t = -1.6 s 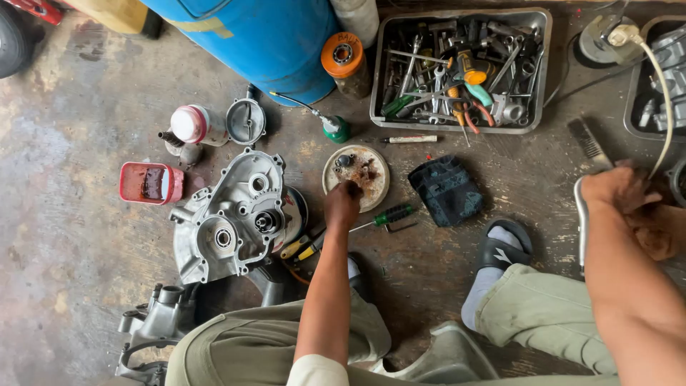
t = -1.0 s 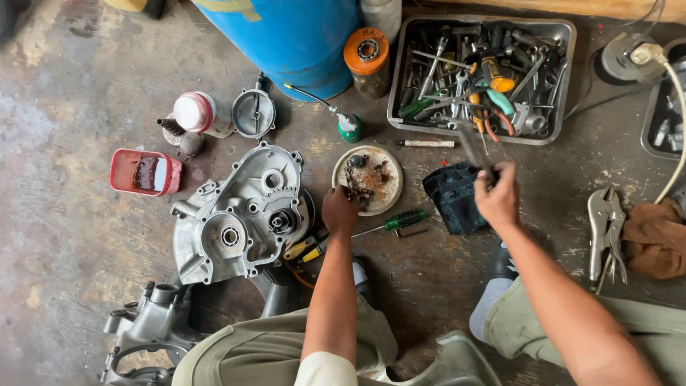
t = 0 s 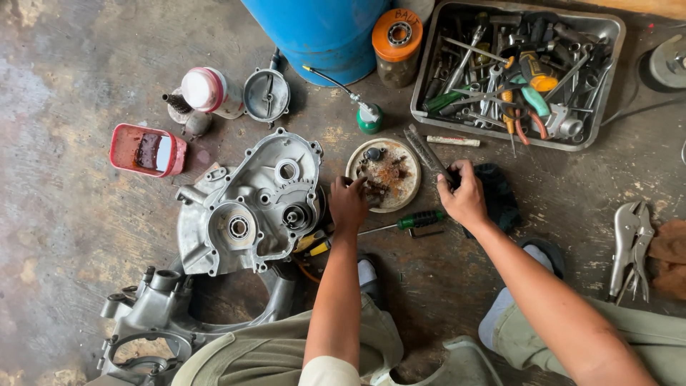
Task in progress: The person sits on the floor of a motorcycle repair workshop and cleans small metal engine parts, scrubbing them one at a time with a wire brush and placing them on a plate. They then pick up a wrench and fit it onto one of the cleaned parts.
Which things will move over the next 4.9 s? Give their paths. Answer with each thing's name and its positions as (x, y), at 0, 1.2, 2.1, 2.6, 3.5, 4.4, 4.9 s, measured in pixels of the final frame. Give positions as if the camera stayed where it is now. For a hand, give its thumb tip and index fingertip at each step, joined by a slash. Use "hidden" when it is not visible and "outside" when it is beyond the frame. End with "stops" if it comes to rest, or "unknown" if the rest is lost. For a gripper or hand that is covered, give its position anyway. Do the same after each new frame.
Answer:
wire brush: (430, 157) (447, 125) (491, 211) (476, 221) (489, 200) (481, 224) (505, 199)
small rusty bolt: hidden (377, 202) (432, 266) (423, 265) (414, 235) (431, 245) (421, 220)
left hand: (366, 190)/(364, 181) (385, 204)/(382, 209) (420, 291)/(414, 263) (415, 284)/(416, 267) (406, 251)/(398, 239) (436, 260)/(433, 235) (421, 239)/(421, 223)
right hand: (441, 177)/(452, 169) (454, 173)/(469, 166) (464, 274)/(457, 263) (455, 276)/(442, 270) (473, 251)/(484, 222) (509, 238)/(494, 211) (493, 220)/(508, 189)

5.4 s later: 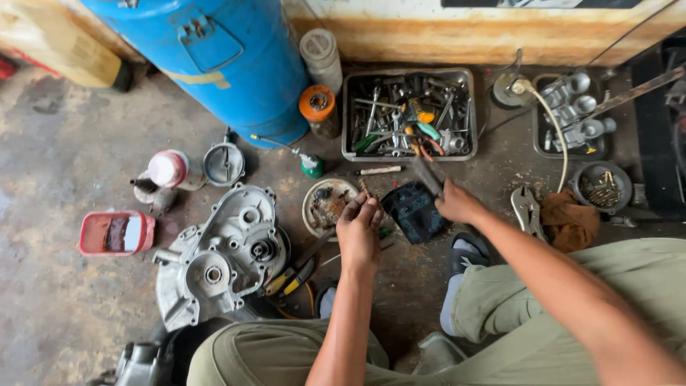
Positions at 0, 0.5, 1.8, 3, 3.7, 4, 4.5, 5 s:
wire brush: (430, 178) (464, 169) (475, 193) (482, 189) (464, 199) (472, 193) stops
small rusty bolt: (366, 191) (359, 184) (439, 209) (442, 207) (441, 209) (441, 210) (440, 211) (446, 202)
dark blue-black cloth: (414, 211) (434, 195) (455, 123) stops
left hand: (372, 198)/(366, 195) (368, 188)/(360, 185) (445, 217)/(437, 210) (445, 214)/(443, 210) (458, 215)/(453, 211) (453, 216)/(450, 209) stops
right hand: (435, 204)/(446, 184) (459, 199)/(473, 196) (486, 213)/(491, 186) (504, 195)/(484, 174) (477, 204)/(471, 182) (491, 198)/(477, 178) stops

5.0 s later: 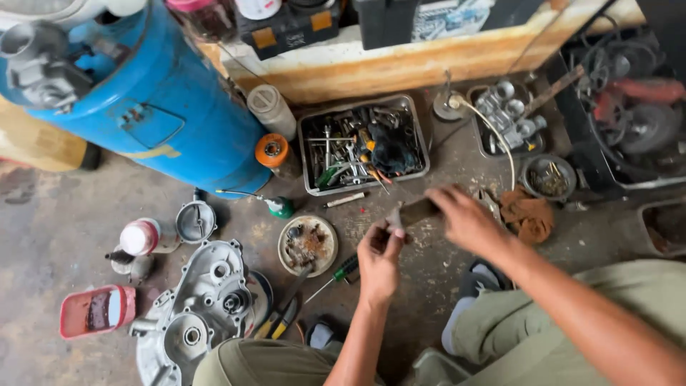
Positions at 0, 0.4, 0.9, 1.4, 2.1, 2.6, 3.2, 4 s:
wire brush: (422, 209) (442, 195) (441, 197) (443, 199) (426, 204) (445, 182) (435, 198) (436, 194)
small rusty bolt: (396, 223) (398, 215) (396, 216) (399, 217) (390, 224) (410, 216) (405, 223) (407, 228)
left hand: (402, 231)/(400, 225) (401, 229)/(399, 220) (397, 229)/(397, 225) (401, 231)/(399, 222) (397, 229)/(394, 219) (397, 230)/(388, 208) (396, 229)/(380, 202) (413, 235)/(394, 201)
right hand: (444, 212)/(424, 191) (438, 201)/(436, 180) (457, 203)/(443, 184) (447, 203)/(436, 185) (448, 209)/(430, 190) (435, 211)/(434, 192) (426, 226)/(428, 212) (430, 230)/(430, 212)

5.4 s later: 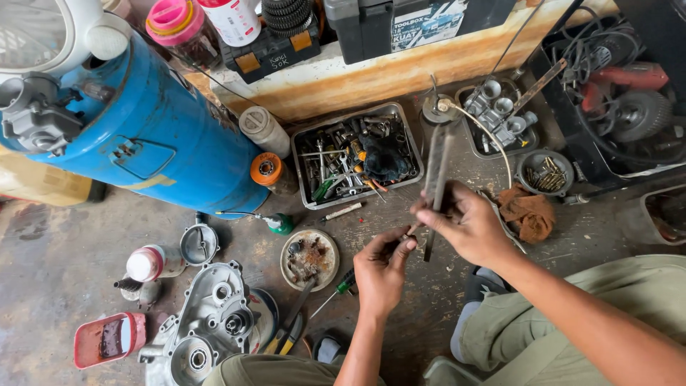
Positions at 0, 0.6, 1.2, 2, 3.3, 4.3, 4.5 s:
wire brush: (435, 184) (415, 219) (419, 197) (418, 221) (412, 225) (412, 217) (436, 192)
small rusty bolt: (412, 231) (380, 229) (386, 221) hidden hidden hidden (390, 233)
left hand: (414, 243)/(408, 230) (381, 230)/(387, 234) (385, 231)/(390, 227) (395, 238)/(399, 248) (402, 245)/(402, 243) (394, 241)/(397, 246) (386, 247)/(387, 250)
right hand: (423, 217)/(423, 199) (432, 226)/(424, 204) (420, 219)/(425, 190) (440, 227)/(426, 213) (438, 226)/(420, 213) (438, 225)/(421, 207) (462, 203)/(453, 185)

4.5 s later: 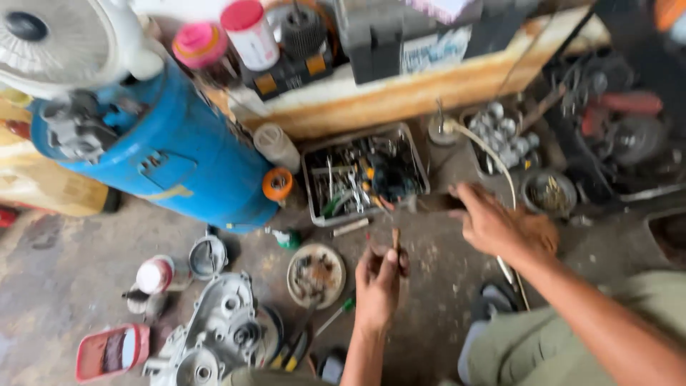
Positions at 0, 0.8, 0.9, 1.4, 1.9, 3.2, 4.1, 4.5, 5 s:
wire brush: (439, 203) (429, 220) (412, 229) (423, 234) (442, 203) (427, 228) (424, 230) (428, 229) (447, 217)
left hand: (392, 254)/(393, 257) (393, 246)/(399, 249) (399, 248)/(402, 251) (398, 253)/(402, 261) (395, 246)/(400, 244) (399, 251)/(404, 264) (391, 256)/(396, 259) (393, 253)/(400, 259) (386, 245)/(395, 245)
right hand: (465, 213)/(456, 195) (434, 224)/(433, 205) (436, 230)/(423, 217) (443, 233)/(432, 225) (443, 219)/(443, 193) (451, 231)/(434, 220) (444, 227)/(429, 218) (446, 230)/(435, 223) (446, 226)/(444, 207)

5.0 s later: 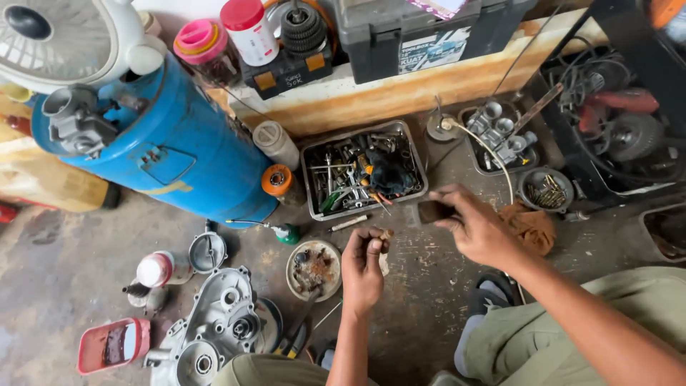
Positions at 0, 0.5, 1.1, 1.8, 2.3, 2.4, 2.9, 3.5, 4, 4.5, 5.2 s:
wire brush: (437, 211) (414, 225) (434, 212) (425, 224) (424, 223) (425, 215) (425, 227) (415, 233) (418, 235) (417, 230) (431, 211)
small rusty bolt: (385, 236) (386, 245) (391, 239) (391, 235) (389, 228) (388, 226) (393, 234) (397, 238) (400, 242) (397, 240) (391, 236)
left hand: (378, 238)/(386, 239) (385, 240)/(398, 243) (383, 242)/(395, 244) (389, 241)/(393, 243) (386, 236)/(392, 242) (384, 235)/(390, 237) (412, 255)/(386, 214) (427, 262)/(394, 216) (426, 261)/(399, 222) (421, 259)/(398, 224) (413, 256)/(387, 220)
right hand: (436, 220)/(435, 201) (435, 223)/(420, 218) (449, 207)/(435, 204) (438, 223)/(430, 214) (442, 227)/(430, 214) (438, 223)/(434, 211) (424, 240)/(424, 218) (419, 240)/(417, 226) (440, 231)/(422, 225) (448, 228)/(425, 220) (437, 215)/(428, 200)

